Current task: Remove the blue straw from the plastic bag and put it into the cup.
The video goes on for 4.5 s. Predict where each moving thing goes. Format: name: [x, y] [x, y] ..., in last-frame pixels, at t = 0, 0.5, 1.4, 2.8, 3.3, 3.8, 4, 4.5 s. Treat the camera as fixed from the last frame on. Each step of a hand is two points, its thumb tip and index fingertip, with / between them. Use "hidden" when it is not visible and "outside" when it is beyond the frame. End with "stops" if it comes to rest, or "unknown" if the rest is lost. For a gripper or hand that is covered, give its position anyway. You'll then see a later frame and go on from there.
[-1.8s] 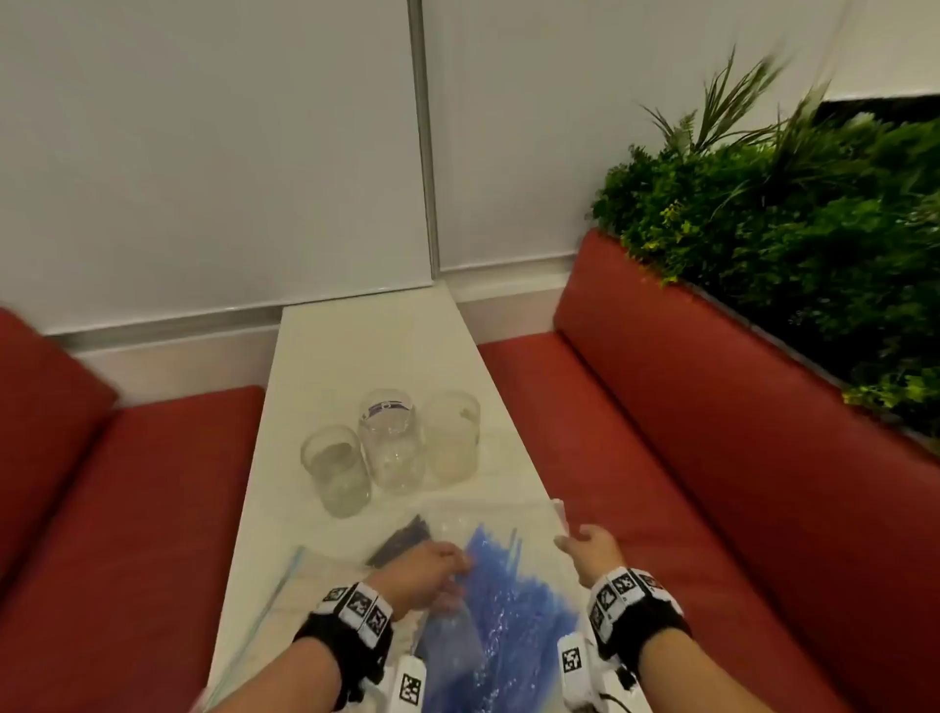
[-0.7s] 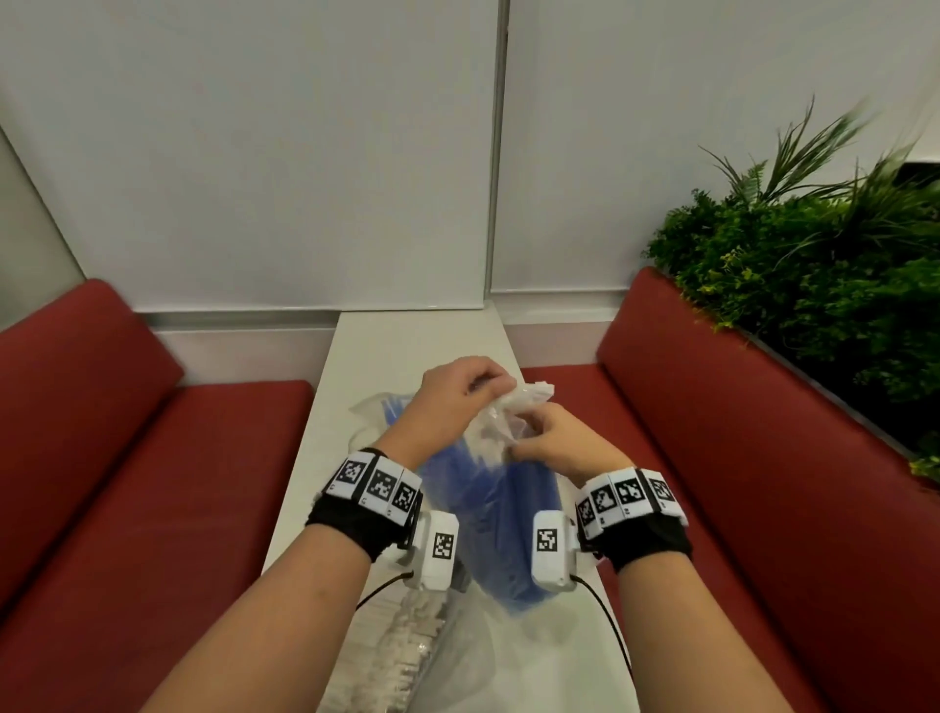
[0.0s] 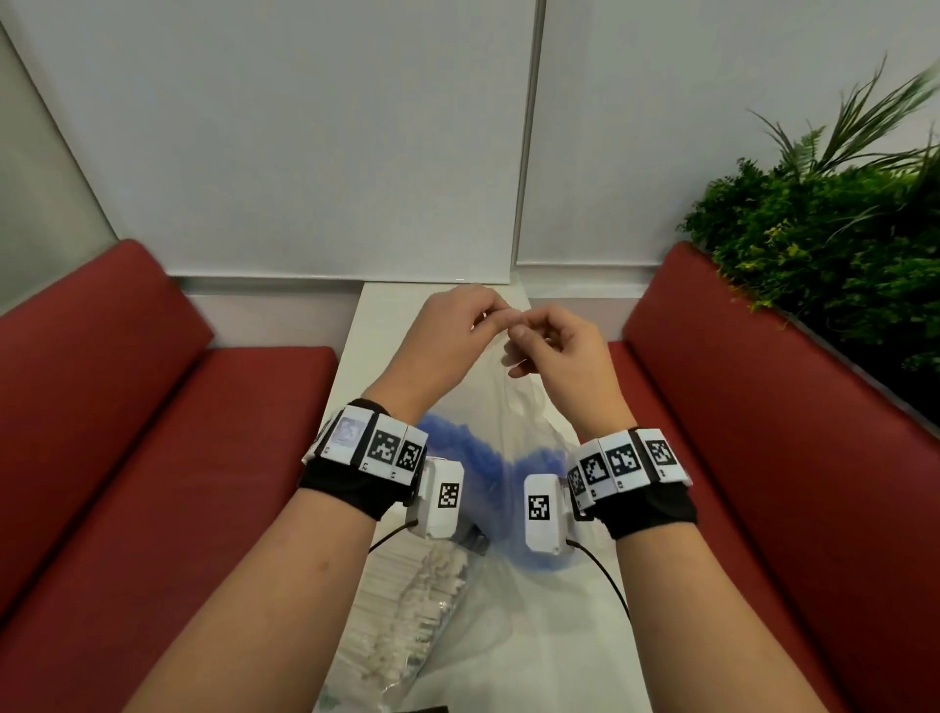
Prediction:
clear zip bag of blue straws: [495, 459] [553, 414] [539, 485] [503, 526] [513, 483] [492, 496] [501, 500] [494, 505]
left hand: [513, 308]/[509, 322] [434, 331]/[431, 347] [524, 408]/[517, 414] [500, 480]/[471, 508] [455, 494]/[467, 473] [482, 432]/[481, 452] [469, 455]/[453, 477] [433, 485]/[450, 483]
right hand: [517, 330]/[511, 330] [704, 283]/[708, 287] [573, 387]/[581, 394] [551, 463]/[533, 462] [528, 491]/[520, 478] [544, 483]/[539, 483] [541, 491]/[533, 499] [529, 467]/[513, 473]

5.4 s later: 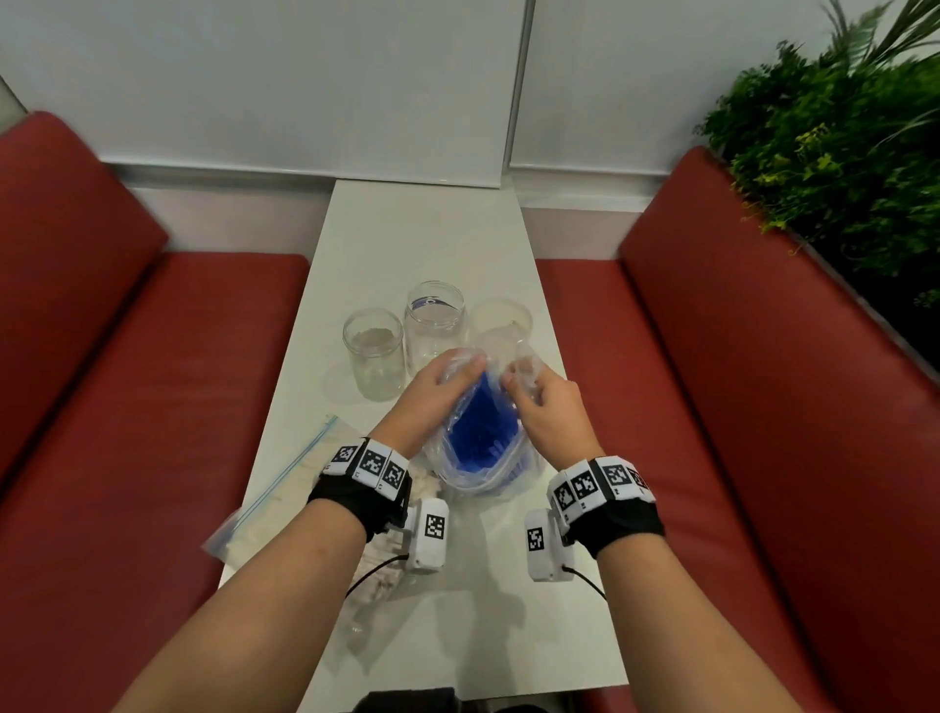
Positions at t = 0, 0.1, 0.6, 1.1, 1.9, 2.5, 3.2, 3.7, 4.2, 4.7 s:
clear zip bag of blue straws: [483, 431] [487, 430] [491, 431] [491, 445] [493, 446] [486, 439] [494, 448] [472, 455] [452, 449] [438, 448]
left hand: [485, 354]/[488, 365] [496, 374]/[502, 360] [491, 368]/[497, 371] [482, 390]/[492, 392] [479, 399]/[470, 442] [453, 380]/[458, 394] [459, 401]/[473, 413] [441, 423]/[450, 429] [396, 420]/[411, 429] [379, 397]/[394, 408]
right hand: [505, 371]/[502, 371] [519, 367]/[514, 377] [512, 380]/[511, 394] [508, 392]/[502, 401] [542, 406]/[540, 411] [525, 435]/[522, 368] [518, 458]/[565, 407] [489, 481]/[500, 427] [489, 458]/[485, 443] [484, 451]/[473, 444]

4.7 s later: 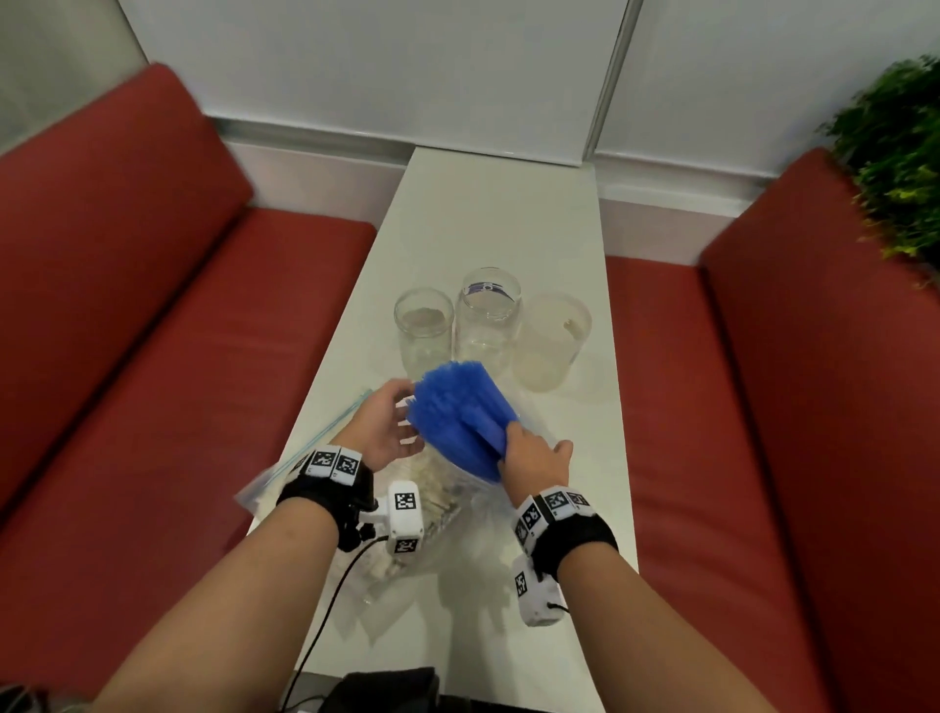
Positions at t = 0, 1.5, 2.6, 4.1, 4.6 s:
clear zip bag of blue straws: [470, 441] [491, 449] [513, 459] stops
bunch of blue straws: hidden [463, 402] [505, 310] [581, 263] [539, 325]
left hand: [418, 380]/[432, 394] [444, 365]/[455, 367] [486, 359]/[503, 369] [477, 353]/[471, 374] [483, 418]/[496, 399]
right hand: [517, 453]/[507, 443] [473, 418]/[470, 421] [467, 270]/[489, 262] [569, 259]/[575, 263] [524, 326]/[560, 299]

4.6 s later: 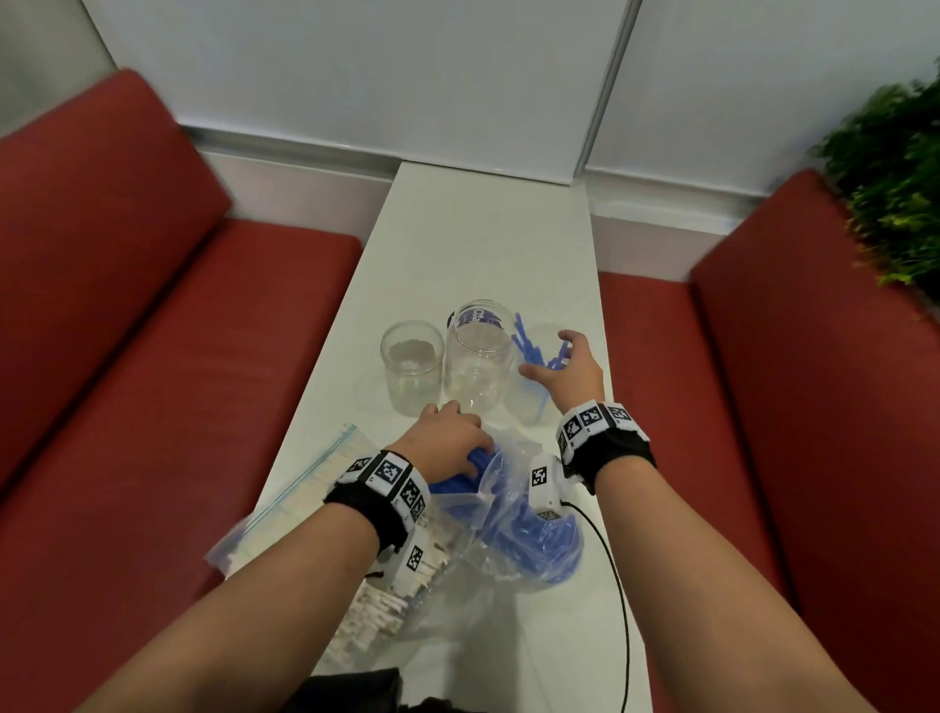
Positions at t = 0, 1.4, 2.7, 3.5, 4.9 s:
bunch of blue straws: hidden [553, 324] [554, 367] [666, 249] hidden
left hand: [477, 468]/[491, 446] [470, 374]/[489, 409] [523, 429]/[510, 449] [460, 375]/[470, 401] [452, 440]/[448, 436]
right hand: [520, 367]/[558, 336] [529, 302]/[529, 308] [494, 339]/[540, 378] [636, 238]/[648, 243] [463, 473]/[454, 438]

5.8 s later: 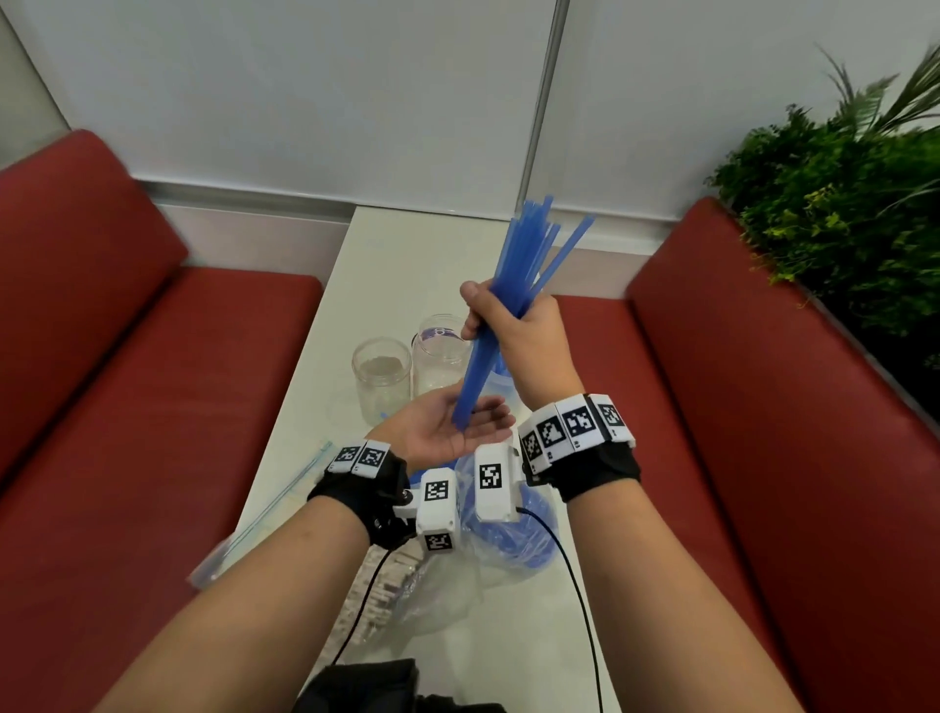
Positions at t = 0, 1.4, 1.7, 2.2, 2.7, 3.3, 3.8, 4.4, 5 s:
bunch of blue straws: [502, 309] [491, 359] [502, 329] [538, 310] [506, 360] hidden hidden hidden hidden
bunch of blue straws: hidden hidden hidden hidden hidden hidden [455, 417] [505, 327] [510, 313]
left hand: [479, 389]/[506, 410] [471, 417]/[469, 425] [442, 401]/[461, 413] [443, 454]/[453, 462] [456, 469]/[446, 470] [436, 439]/[438, 448] [495, 391]/[460, 384] [451, 305]/[480, 344] [486, 379]/[484, 393]
right hand: [470, 287]/[475, 303] [464, 336]/[482, 352] [489, 317]/[493, 318] [531, 301]/[530, 309] [494, 343]/[517, 325] [493, 390]/[472, 369] [428, 423]/[442, 448] [466, 287]/[489, 317] [464, 292]/[497, 324]

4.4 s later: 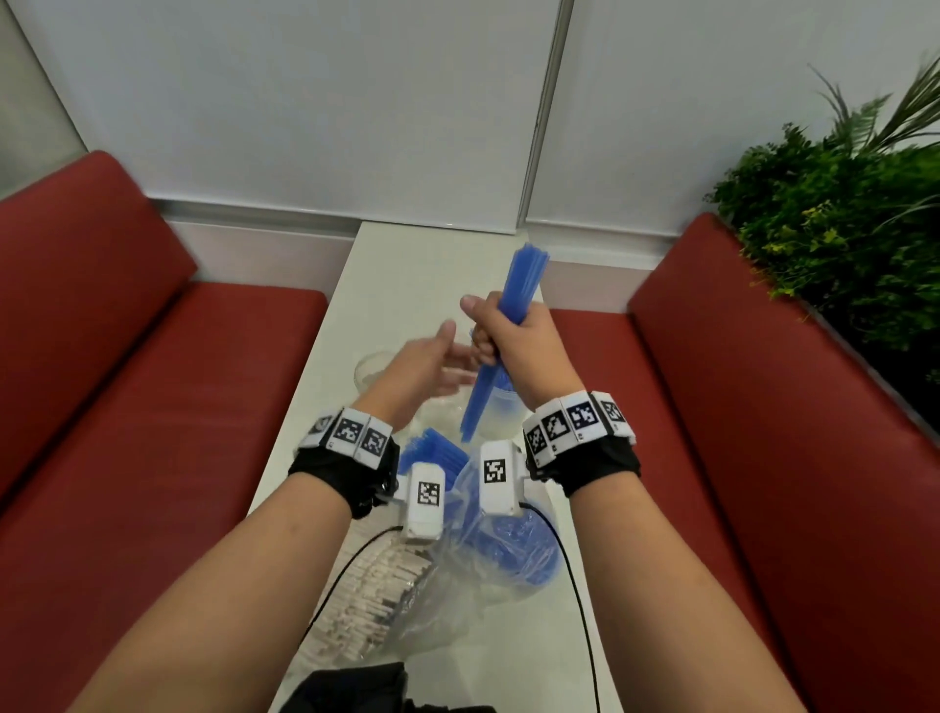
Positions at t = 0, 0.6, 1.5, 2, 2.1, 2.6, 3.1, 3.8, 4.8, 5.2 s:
bunch of blue straws: [501, 341] [507, 328] [554, 298] [500, 370] hidden hidden hidden hidden hidden hidden
bunch of blue straws: hidden hidden hidden hidden hidden hidden [474, 428] [506, 330] [481, 388] [517, 307]
left hand: [450, 319]/[478, 358] [484, 393]/[482, 407] [456, 407]/[449, 425] [459, 485]/[457, 468] [454, 474]/[450, 473] [439, 446]/[438, 458] [516, 398]/[500, 365] [470, 394]/[500, 414] [472, 437]/[469, 450] [437, 402]/[447, 417]
right hand: [463, 303]/[485, 331] [461, 307]/[493, 339] [542, 294]/[542, 300] [493, 337]/[512, 317] [504, 326]/[511, 304] [495, 378]/[473, 362] [447, 419]/[452, 432] [477, 290]/[490, 316] [445, 393]/[456, 396] [511, 301]/[509, 301]

